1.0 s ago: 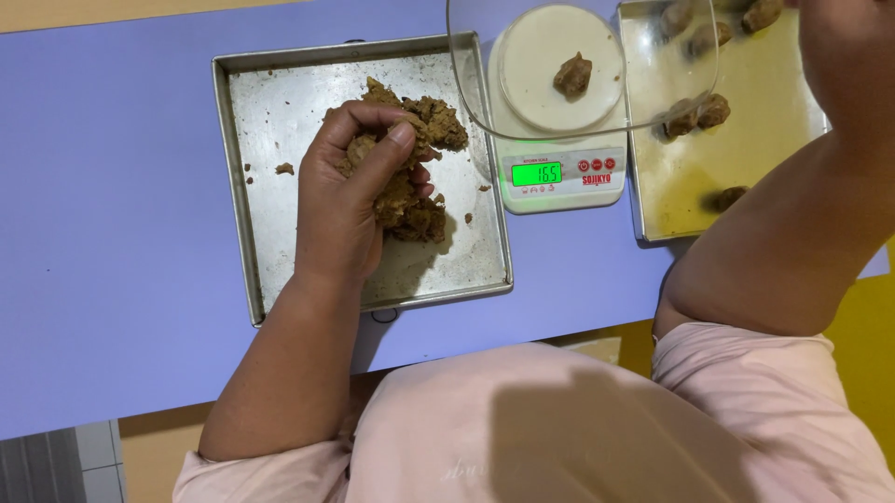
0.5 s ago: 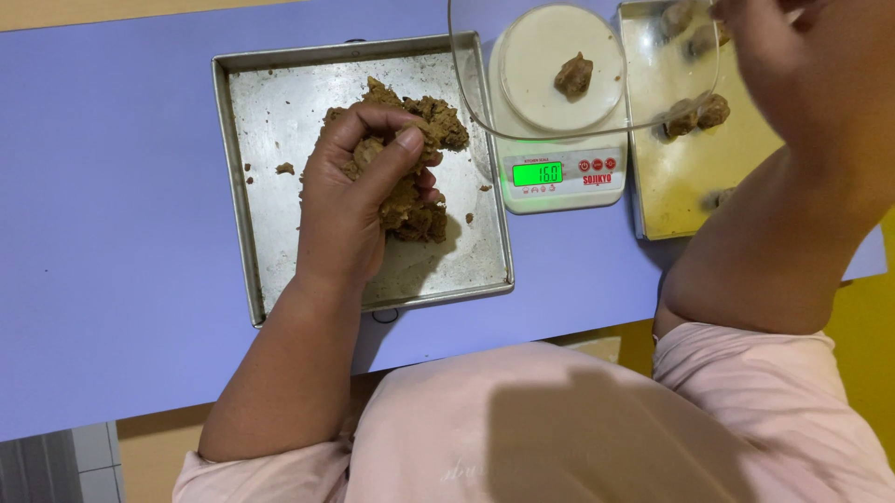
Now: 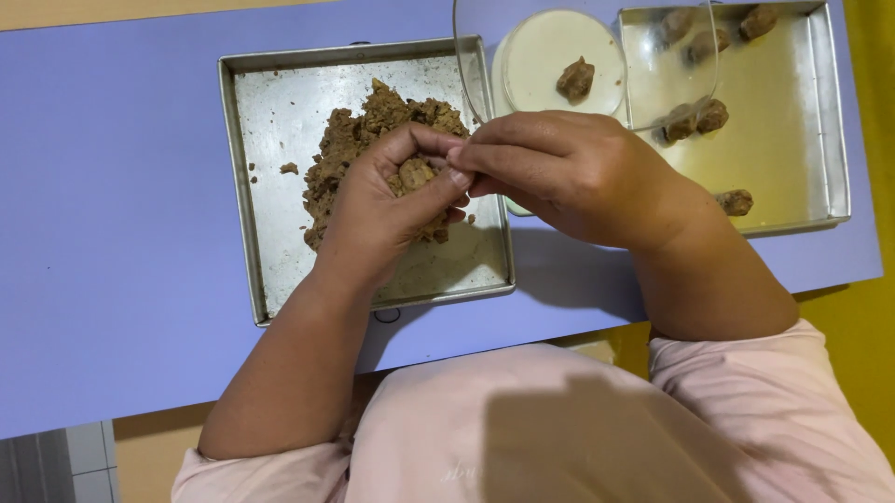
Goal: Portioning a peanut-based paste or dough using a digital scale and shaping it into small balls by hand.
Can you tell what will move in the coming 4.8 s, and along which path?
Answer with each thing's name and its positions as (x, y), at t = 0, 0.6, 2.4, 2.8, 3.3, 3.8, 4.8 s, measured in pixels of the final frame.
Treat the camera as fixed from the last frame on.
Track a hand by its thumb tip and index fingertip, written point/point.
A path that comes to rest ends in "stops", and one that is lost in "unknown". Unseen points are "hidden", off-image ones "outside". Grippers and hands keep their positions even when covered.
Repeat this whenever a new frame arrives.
small chunk of brown peanut dough: hidden (497, 139) (543, 98) stops
tiny bit of brown peanut dough: hidden hidden hidden hidden hidden (568, 52) (531, 78)
left hand: (466, 173)/(463, 158) (455, 172)/(455, 162) (426, 145)/(421, 130) (468, 176)/(453, 156) (480, 189)/(466, 180) (414, 139)/(402, 133) (409, 133)/(398, 128)
right hand: (476, 182)/(460, 157) (498, 138)/(492, 117) (719, 16)/(687, 15) (489, 171)/(455, 151) (489, 184)/(483, 172) (587, 52)/(569, 47) (608, 39)/(638, 20)

